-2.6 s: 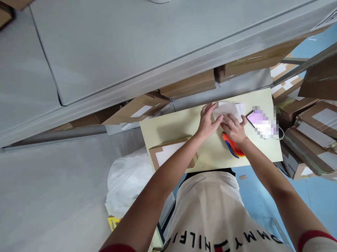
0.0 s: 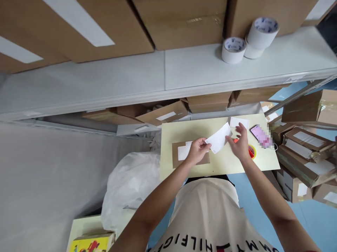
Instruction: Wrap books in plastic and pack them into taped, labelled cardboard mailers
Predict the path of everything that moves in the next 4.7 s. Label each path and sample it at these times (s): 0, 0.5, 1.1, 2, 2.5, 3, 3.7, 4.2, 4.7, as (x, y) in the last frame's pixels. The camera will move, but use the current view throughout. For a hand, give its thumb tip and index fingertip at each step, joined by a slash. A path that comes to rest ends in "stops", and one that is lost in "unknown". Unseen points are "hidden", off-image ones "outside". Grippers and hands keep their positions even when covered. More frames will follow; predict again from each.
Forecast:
white adhesive label: (219, 138) (178, 169) (177, 174) (184, 171) (186, 170) (192, 178) (188, 168) (186, 147) (185, 145)
label backing paper: hidden hidden hidden hidden hidden hidden (180, 165) (160, 147) (134, 113)
left hand: (213, 145)/(209, 144) (173, 182)/(177, 178) (181, 190)/(185, 184) (198, 187)/(198, 187) (198, 183)/(198, 187) (208, 195)/(207, 198) (190, 177)/(186, 181) (144, 148)/(143, 149) (131, 123)/(130, 117)
right hand: (227, 136)/(235, 124) (185, 180)/(182, 176) (187, 189)/(187, 183) (195, 187)/(195, 185) (197, 184)/(194, 182) (205, 195)/(205, 192) (194, 173)/(199, 174) (198, 147)/(203, 150) (197, 149)/(201, 152)

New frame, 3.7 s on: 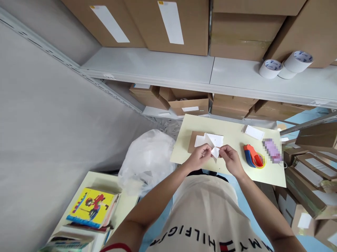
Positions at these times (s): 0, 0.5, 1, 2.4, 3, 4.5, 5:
white adhesive label: (213, 145) (210, 132) (211, 130) (209, 145) (205, 144) (206, 145) (208, 146)
label backing paper: (207, 141) (189, 127) (175, 96) hidden hidden hidden hidden
left hand: (214, 152)/(209, 155) (177, 123)/(176, 124) (171, 103)/(171, 98) (197, 146)/(197, 143) (194, 144)/(193, 139) (200, 150)/(203, 141) (201, 150)/(201, 139)
right hand: (219, 149)/(219, 153) (223, 133)/(224, 139) (222, 134)/(222, 139) (218, 144)/(218, 146) (212, 144)/(212, 145) (208, 150)/(210, 142) (210, 159)/(212, 147)

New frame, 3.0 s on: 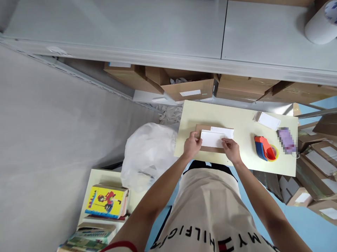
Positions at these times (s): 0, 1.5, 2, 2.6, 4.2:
small cardboard mailer box: (214, 139) (214, 139) (214, 139) (214, 139) (220, 142)
white adhesive label: (212, 139) (213, 139) (216, 140) (215, 140) (221, 143)
left hand: (200, 140)/(198, 134) (207, 145)/(210, 134) (208, 145)/(208, 132) (208, 145)/(206, 132) (207, 137)/(206, 136)
right hand: (222, 141)/(221, 140) (216, 146)/(219, 137) (218, 155)/(220, 142) (221, 154)/(223, 142) (233, 145)/(234, 148)

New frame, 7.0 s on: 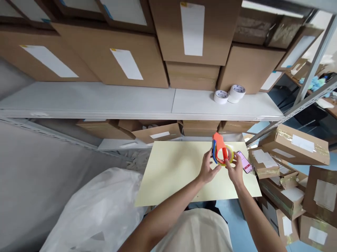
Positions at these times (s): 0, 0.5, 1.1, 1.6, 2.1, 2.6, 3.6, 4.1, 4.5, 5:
orange and blue tape dispenser: (222, 150) (210, 101) stops
left hand: (221, 166)/(212, 149) (209, 113)/(204, 100) (206, 120)/(197, 105) (167, 218)/(163, 209) outside unknown
right hand: (226, 159)/(232, 152) (211, 114)/(221, 104) (214, 117)/(221, 108) (183, 179)/(183, 172) outside outside outside outside unknown

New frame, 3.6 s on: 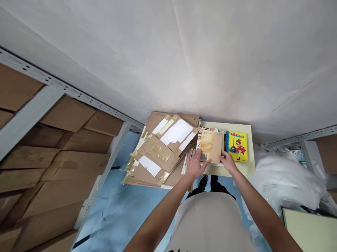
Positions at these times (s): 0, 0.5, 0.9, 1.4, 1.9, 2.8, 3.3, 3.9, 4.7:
tan book with green title panel: (211, 147) (212, 157) (212, 170) (252, 205) outside outside outside outside outside
left hand: (207, 160)/(201, 149) (206, 175)/(202, 160) (205, 180)/(204, 175) (237, 211)/(234, 201) outside/(306, 251) outside outside outside outside
right hand: (217, 154)/(216, 152) (218, 166)/(220, 162) (219, 184)/(222, 177) (260, 227)/(258, 216) outside outside outside outside outside

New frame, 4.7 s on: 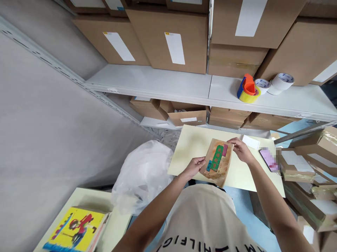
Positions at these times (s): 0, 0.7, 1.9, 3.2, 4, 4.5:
tan book with green title panel: (217, 162) (213, 152) (216, 156) (216, 145) (190, 143) (189, 138)
left hand: (209, 161)/(210, 159) (199, 163)/(200, 157) (201, 169)/(205, 167) (205, 156)/(206, 157) (180, 150)/(182, 147) (180, 145)/(182, 142)
right hand: (230, 146)/(226, 143) (221, 136)/(221, 137) (232, 139)/(229, 138) (225, 153)/(223, 144) (192, 147)/(194, 143) (193, 144)/(193, 141)

